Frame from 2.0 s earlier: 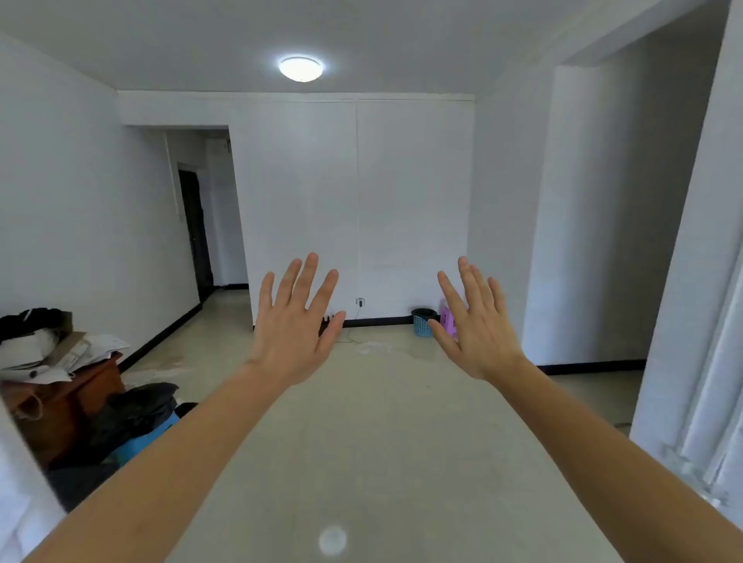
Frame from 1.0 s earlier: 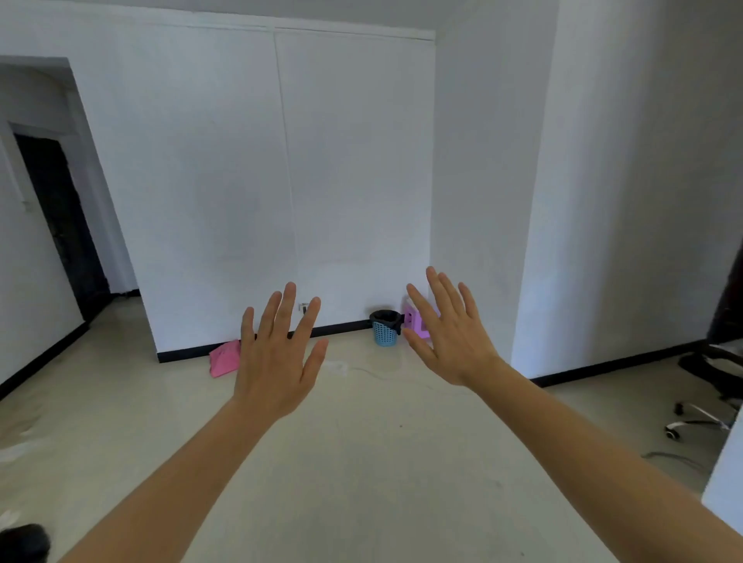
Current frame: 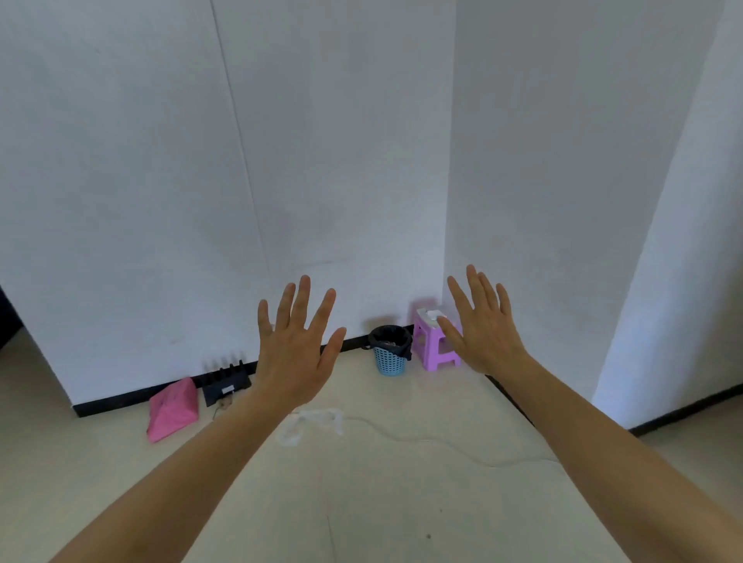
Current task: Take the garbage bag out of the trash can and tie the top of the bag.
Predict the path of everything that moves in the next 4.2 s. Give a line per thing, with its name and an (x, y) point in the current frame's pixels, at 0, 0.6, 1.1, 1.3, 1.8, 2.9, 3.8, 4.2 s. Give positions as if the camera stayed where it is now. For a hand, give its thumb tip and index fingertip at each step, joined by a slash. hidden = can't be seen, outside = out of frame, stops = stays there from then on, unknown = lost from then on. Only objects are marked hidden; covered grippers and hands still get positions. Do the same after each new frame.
left hand: (339, 330)/(329, 294) (333, 246)/(330, 232) (367, 233)/(364, 223) (361, 234)/(358, 225) (369, 247)/(368, 243) (375, 331)/(377, 335) (386, 311)/(386, 311) (385, 308)/(383, 303)
right hand: (444, 316)/(455, 279) (386, 266)/(394, 253) (405, 244)/(412, 234) (398, 243)/(403, 233) (396, 255)/(403, 249) (404, 336)/(402, 341) (404, 331)/(404, 332) (409, 319)/(413, 312)

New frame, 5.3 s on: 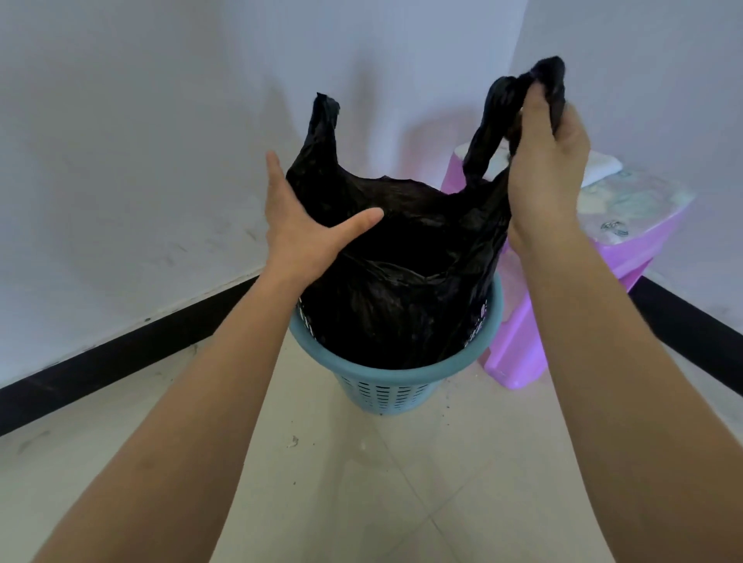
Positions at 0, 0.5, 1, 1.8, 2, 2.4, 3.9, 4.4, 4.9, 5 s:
black garbage bag: (398, 267) (397, 279) (394, 304) (388, 313) (390, 297) (392, 310) (396, 312) (391, 317) stops
left hand: (378, 212)/(273, 154) (325, 151)/(350, 208) (353, 213)/(351, 202) (340, 197)/(320, 214) (320, 199)/(345, 204) (334, 218)/(347, 224) (388, 238)/(400, 257) (367, 231)/(377, 227) (367, 243)/(378, 231) (374, 252)/(385, 239)
right hand: (526, 89)/(510, 102) (459, 195)/(463, 198) (461, 211)/(464, 214) (418, 244)/(411, 274) (477, 209)/(456, 233) (452, 221)/(432, 244) (464, 160)/(434, 188) (407, 250)/(411, 244) (401, 256)/(390, 253) (421, 242)/(408, 240)

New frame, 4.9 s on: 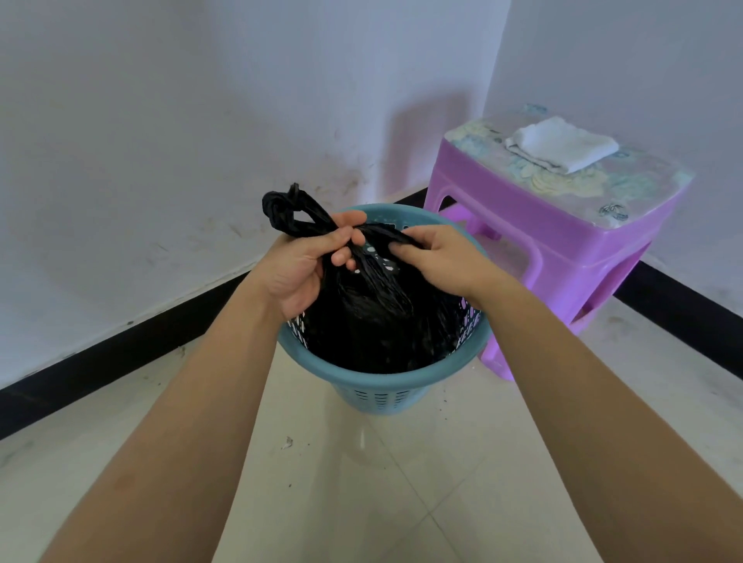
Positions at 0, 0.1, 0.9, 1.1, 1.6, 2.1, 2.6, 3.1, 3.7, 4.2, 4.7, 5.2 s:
black garbage bag: (381, 308) (380, 310) (390, 306) (392, 301) (373, 300) (386, 307) (394, 321) (390, 321) (388, 320) (383, 324) (396, 315) (403, 319)
left hand: (354, 236)/(366, 223) (362, 245)/(374, 231) (355, 236)/(341, 224) (360, 230)/(366, 225) (296, 219)/(298, 220) (265, 241)/(276, 250) (360, 225)/(351, 209) (362, 299)/(353, 288) (351, 252)/(345, 253) (354, 253)/(352, 252) (367, 252)/(370, 249) (397, 282)/(403, 286)
right hand: (391, 249)/(380, 246) (411, 233)/(398, 232) (414, 213)/(396, 242) (427, 200)/(423, 225) (431, 200)/(433, 209) (514, 209)/(512, 223) (435, 176)/(433, 188) (430, 286)/(452, 258) (396, 260)/(422, 233) (380, 308)/(386, 297) (430, 213)/(428, 231) (435, 209)/(427, 228)

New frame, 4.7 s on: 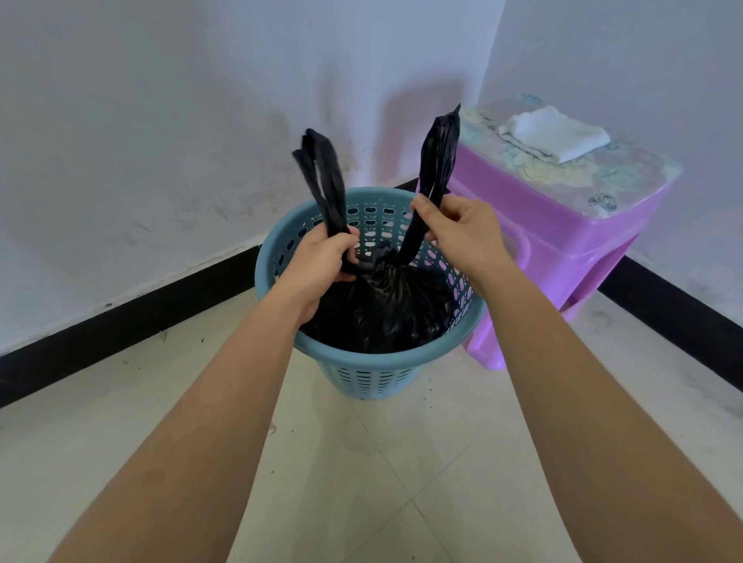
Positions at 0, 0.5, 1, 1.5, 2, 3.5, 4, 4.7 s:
left hand: (355, 236)/(358, 234) (385, 268)/(391, 273) (344, 257)/(344, 239) (357, 219)/(362, 215) (340, 240)/(349, 234) (354, 215)/(370, 208) (353, 228)/(353, 226) (361, 254)/(339, 241)
right hand: (420, 199)/(418, 217) (426, 195)/(417, 214) (402, 249)/(402, 255) (397, 232)/(393, 237) (381, 252)/(369, 234) (434, 191)/(414, 192) (384, 222)/(416, 222) (420, 175)/(418, 154)

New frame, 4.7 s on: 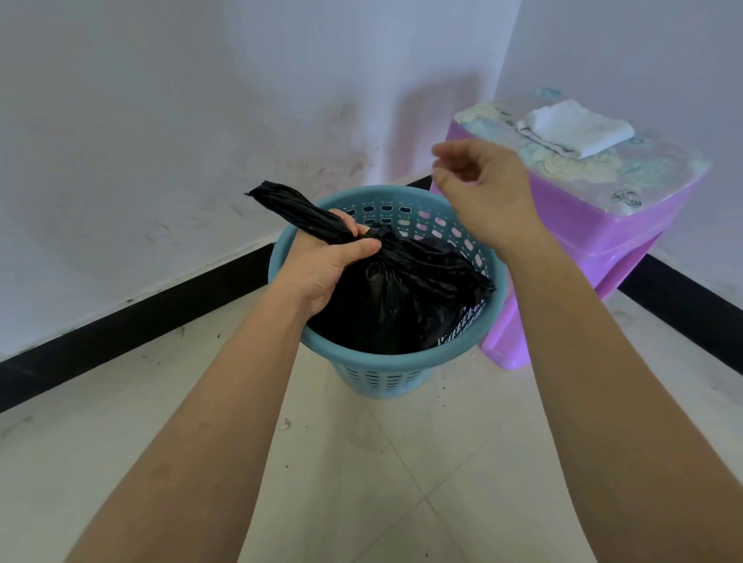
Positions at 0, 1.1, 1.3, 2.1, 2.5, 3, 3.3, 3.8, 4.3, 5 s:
black garbage bag: (387, 296) (383, 302) (381, 301) (384, 299) (381, 302) (381, 301) (382, 298) (381, 300) (384, 309) (391, 256)
left hand: (376, 252)/(354, 239) (365, 245)/(372, 227) (368, 231)/(367, 218) (357, 241)/(344, 228) (354, 240)/(347, 229) (352, 238)/(356, 232) (353, 233)/(363, 232) (329, 222)/(299, 221) (369, 267)/(368, 235) (337, 227)/(358, 195)
right hand: (437, 172)/(435, 151) (381, 255)/(384, 251) (373, 265)/(378, 255) (388, 239)/(389, 236) (385, 253)/(380, 244) (386, 258)/(380, 246) (399, 240)/(390, 239) (421, 251)/(416, 235) (397, 277)/(397, 238) (415, 213)/(431, 220)

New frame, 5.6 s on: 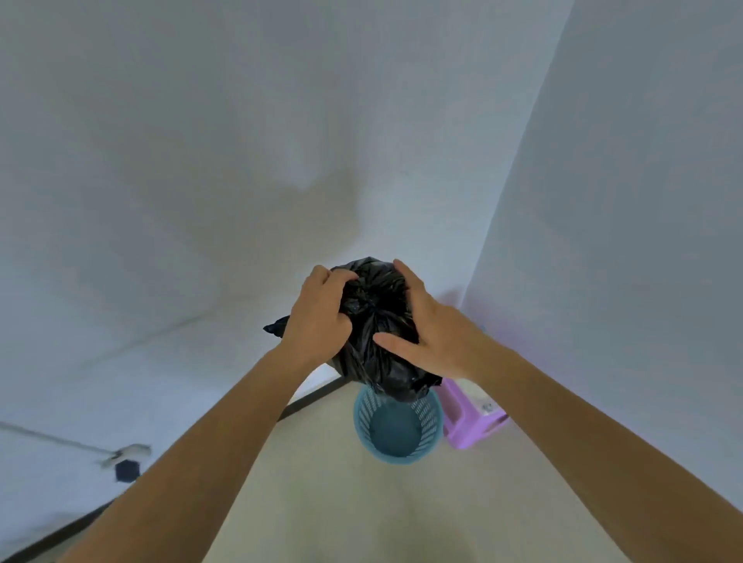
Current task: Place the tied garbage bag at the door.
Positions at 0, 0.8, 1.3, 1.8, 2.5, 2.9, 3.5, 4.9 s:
black garbage bag: (381, 329) outside hidden hidden hidden hidden hidden outside
left hand: (332, 312)/(354, 276) outside unknown
right hand: (377, 330)/(393, 260) outside unknown

